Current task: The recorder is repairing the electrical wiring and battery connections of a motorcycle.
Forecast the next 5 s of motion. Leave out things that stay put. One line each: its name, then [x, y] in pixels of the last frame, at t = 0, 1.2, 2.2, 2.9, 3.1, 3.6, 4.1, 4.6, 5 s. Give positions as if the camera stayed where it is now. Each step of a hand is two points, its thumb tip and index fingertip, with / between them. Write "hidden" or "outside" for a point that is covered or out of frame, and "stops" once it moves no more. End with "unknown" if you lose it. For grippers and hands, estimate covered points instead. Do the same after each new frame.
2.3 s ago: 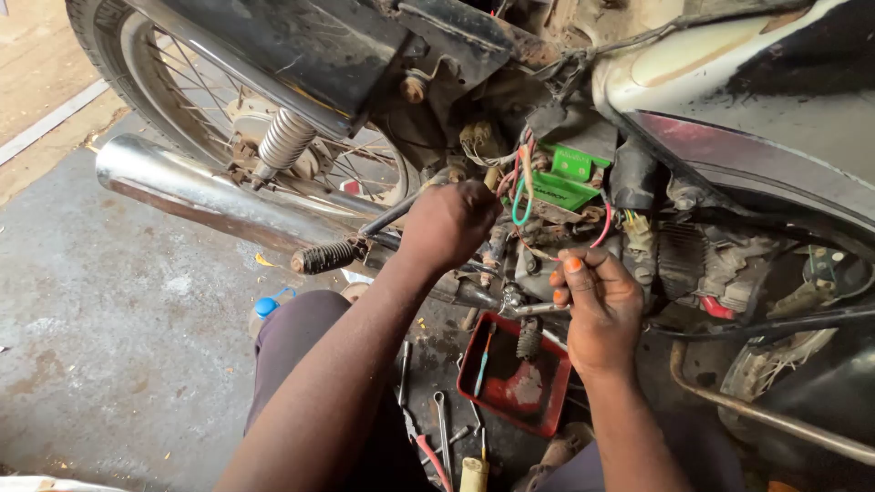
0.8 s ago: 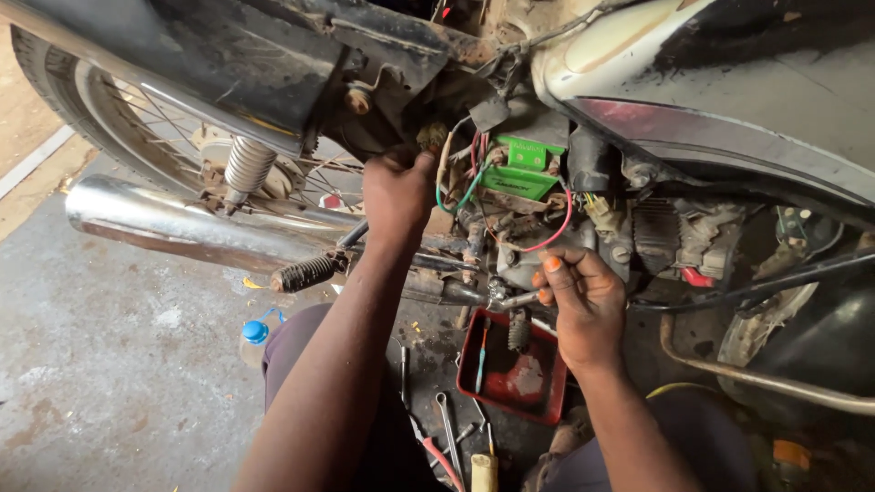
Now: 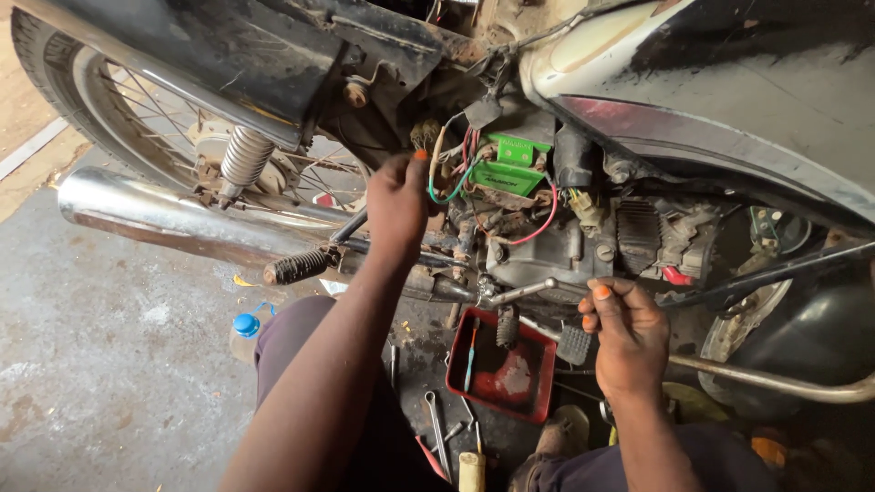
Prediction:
grey electrical module with cream connector: [421, 148] [409, 221] [436, 233] [426, 230] [422, 229] [413, 215] [410, 147] [435, 133] [432, 132]
left hand: [421, 155]/[433, 160] [380, 177]/[411, 179] [402, 203]/[408, 200] [416, 257]/[418, 200] [413, 256]/[410, 194] [413, 246]/[400, 177] [402, 169]/[390, 114] [424, 154]/[421, 101] [407, 154]/[390, 118]
right hand: [600, 290]/[590, 285] [586, 296]/[578, 292] [458, 280]/[474, 251] [437, 272]/[457, 249] [445, 261]/[450, 250] [427, 277]/[433, 233] [429, 285]/[427, 264] [470, 301]/[462, 286] [578, 356]/[571, 336]

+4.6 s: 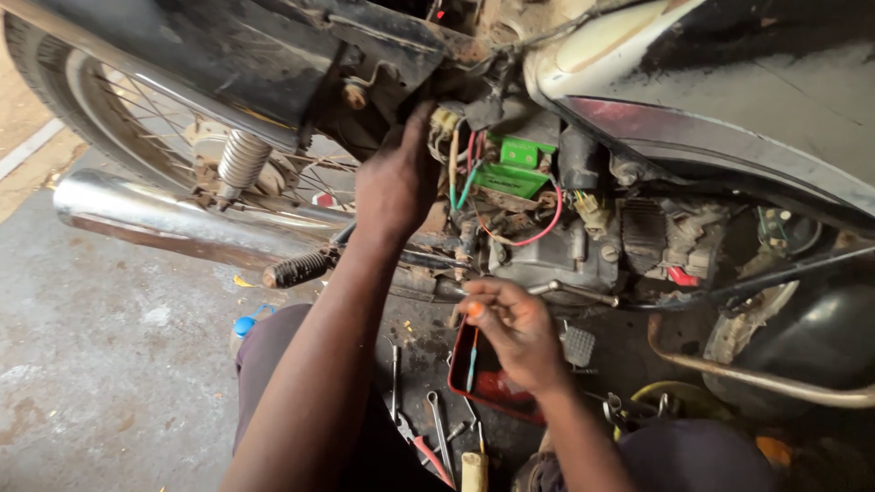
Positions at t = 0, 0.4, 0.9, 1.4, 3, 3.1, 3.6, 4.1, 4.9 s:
clear plastic bottle of amber liquid: [242, 344] [242, 344] [242, 344] [242, 344] [412, 339] [462, 354] [459, 333] [466, 332] [460, 313]
small cream squeeze bottle: [474, 473] [474, 473] [474, 473] [474, 473] [474, 473] [474, 473] [474, 473] [469, 477] [480, 383]
dark blue nozzle cap: hidden hidden hidden hidden outside outside outside outside [511, 403]
left hand: [429, 153]/[426, 99] [411, 154]/[394, 117] [444, 152]/[426, 118] [224, 203]/[230, 205] [399, 374]/[382, 348] [455, 348]/[448, 328] [440, 340]/[448, 327] [457, 345]/[470, 318] [459, 386]/[497, 345]
right hand: [475, 307]/[467, 290] [586, 364]/[578, 343] [540, 410]/[534, 384] [529, 402]/[522, 382] [448, 428]/[469, 313] [426, 404]/[463, 309] [432, 358]/[457, 315] [466, 450]/[476, 448] [465, 370]/[465, 372]

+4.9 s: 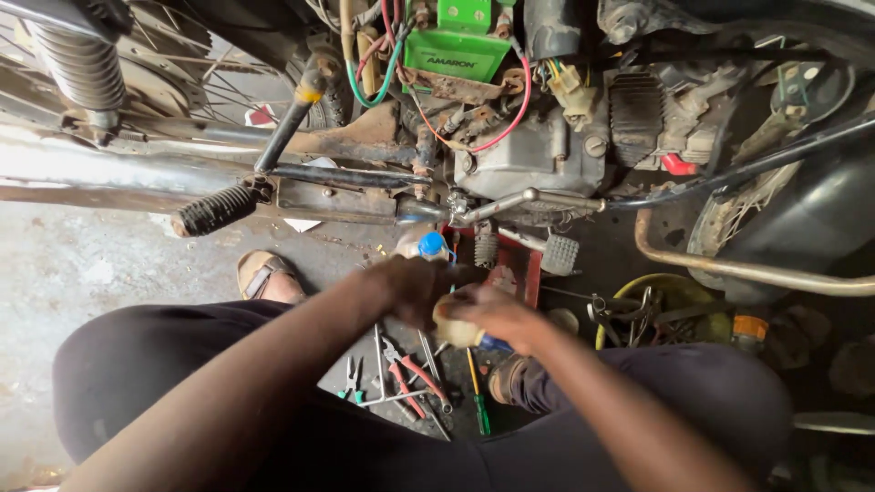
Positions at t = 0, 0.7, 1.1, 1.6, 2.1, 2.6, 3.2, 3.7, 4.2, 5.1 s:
small cream squeeze bottle: [458, 325] [459, 300] [462, 300] [462, 293] [462, 293] [463, 290] [435, 282] [408, 315] [410, 312] [418, 307]
dark blue nozzle cap: [495, 342] [503, 291] [509, 298] [515, 285] [513, 294] [513, 284] [595, 149] [570, 146] stops
left hand: [435, 333]/[473, 281] [456, 339]/[456, 296] [461, 342]/[467, 299] [456, 334]/[462, 286] [451, 333]/[466, 286] [450, 326]/[464, 278] [424, 310]/[442, 266] [383, 338]/[417, 295] [390, 332]/[417, 294] [401, 328]/[422, 285]
right hand: [440, 313]/[442, 312] [486, 304]/[483, 286] [490, 313]/[492, 282] [498, 302]/[500, 270] [498, 304]/[496, 274] [495, 302]/[502, 263] [585, 153]/[600, 121] [461, 264]/[458, 244] [421, 257]/[440, 249] [421, 257]/[437, 248]

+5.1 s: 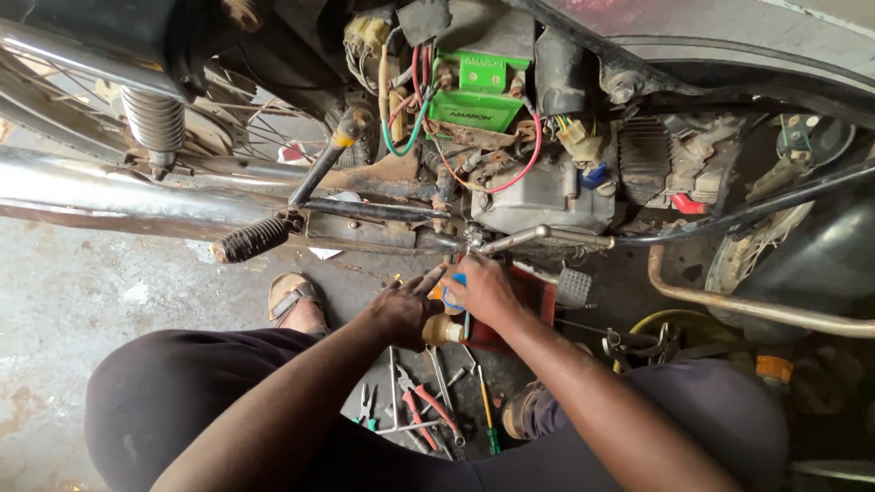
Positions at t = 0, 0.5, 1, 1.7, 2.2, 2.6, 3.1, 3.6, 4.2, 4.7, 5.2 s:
clear plastic bottle of amber liquid: [442, 290] [442, 290] [442, 290] [442, 290] [442, 290] [402, 340] [436, 346] [533, 341] [533, 349] [538, 358] [536, 364]
small cream squeeze bottle: [439, 329] [441, 328] [442, 329] [434, 332] [442, 318] [437, 303] [411, 248] [434, 277] [423, 284] [420, 288] [419, 293]
light blue bottle cap: [457, 282] [441, 289] [452, 271] [551, 200] [538, 203] stops
left hand: [422, 350]/[442, 308] [429, 353]/[447, 308] [426, 353]/[447, 312] [413, 359]/[442, 317] [422, 350]/[444, 313] [426, 339]/[437, 304] [411, 330]/[445, 257] [430, 307]/[446, 256] [414, 299]/[441, 257] [403, 302]/[424, 268] [400, 302]/[425, 267]
right hand: [443, 282]/[459, 274] [445, 294]/[436, 276] [449, 279]/[454, 256] [548, 205]/[566, 187] [475, 361]/[488, 338] [401, 345]/[422, 304] [460, 362]/[468, 301] [550, 352]/[518, 291] [520, 360]/[497, 297] [513, 361]/[506, 306] [507, 362]/[508, 307]

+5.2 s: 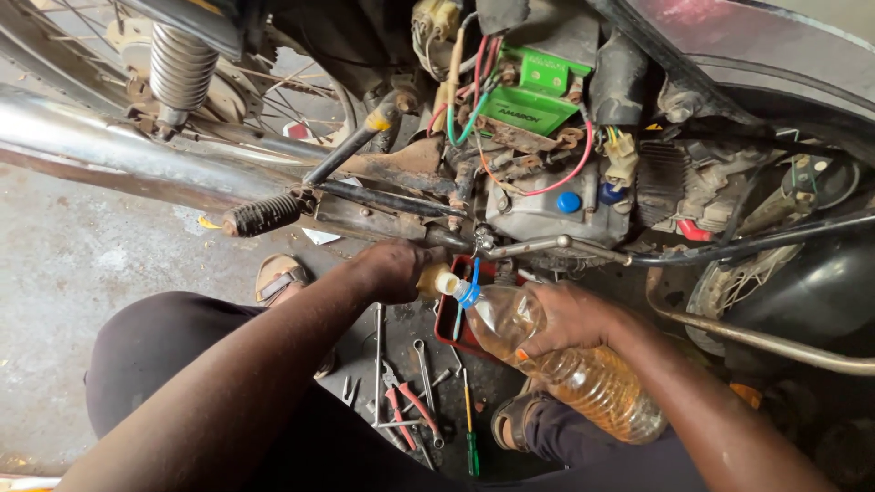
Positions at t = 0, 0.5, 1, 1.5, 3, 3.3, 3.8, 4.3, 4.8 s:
clear plastic bottle of amber liquid: [563, 361] [563, 361] [562, 359] [563, 362] [559, 363] [560, 364] [553, 357] [478, 354] [419, 301]
small cream squeeze bottle: [435, 280] [432, 282] [431, 283] [429, 286] [427, 288] [427, 289] [426, 281] [436, 252] [440, 207]
left hand: [415, 287]/[443, 255] [408, 288]/[438, 252] [405, 282]/[443, 257] [401, 286]/[441, 260] [402, 289]/[441, 265] [404, 292]/[439, 265] [412, 296]/[435, 263] [430, 280]/[446, 241] [443, 245]/[434, 191]
right hand: [524, 357]/[524, 303] [519, 357]/[524, 299] [520, 357]/[524, 308] [517, 358]/[527, 308] [515, 361]/[524, 312] [514, 361]/[524, 312] [516, 359]/[520, 295] [467, 367]/[466, 304] [402, 315]/[428, 279]

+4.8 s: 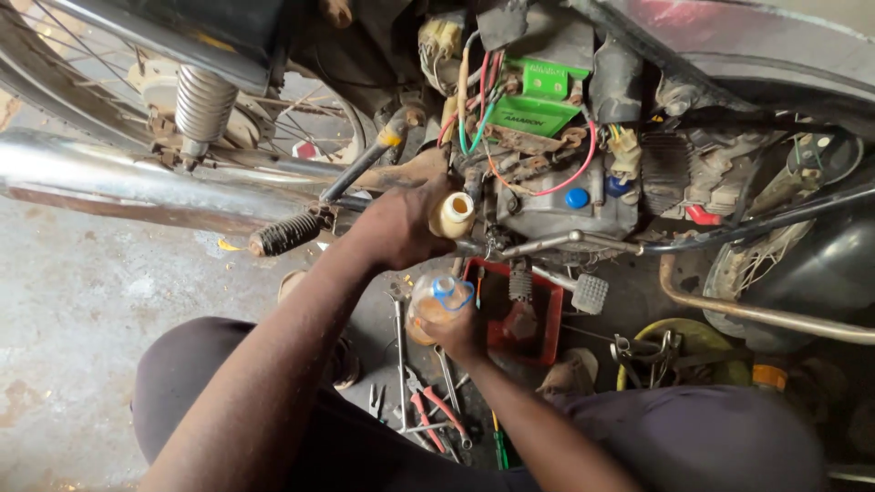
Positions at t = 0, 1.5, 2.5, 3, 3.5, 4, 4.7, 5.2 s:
clear plastic bottle of amber liquid: [436, 309] [433, 309] [433, 309] [428, 316] [430, 327] [426, 336] [415, 337] [416, 338]
small cream squeeze bottle: [453, 216] [453, 237] [460, 247] [456, 247] stops
light blue bottle cap: [577, 198] [521, 279] [459, 293] [462, 295] [449, 311] [449, 315] [431, 314] [429, 317]
left hand: [458, 252]/[445, 201] [440, 267]/[447, 220] [445, 275]/[458, 229] [438, 273]/[455, 228] [439, 270]/[452, 221] [434, 272]/[448, 223] [432, 273]/[447, 212] [434, 272]/[448, 226]
right hand: [419, 323]/[442, 286] [518, 293]/[517, 266] [451, 305]/[462, 279] [461, 303]/[469, 284] [453, 320]/[445, 289] [459, 317]/[441, 299] [429, 321]/[428, 296] [419, 325]/[425, 307]

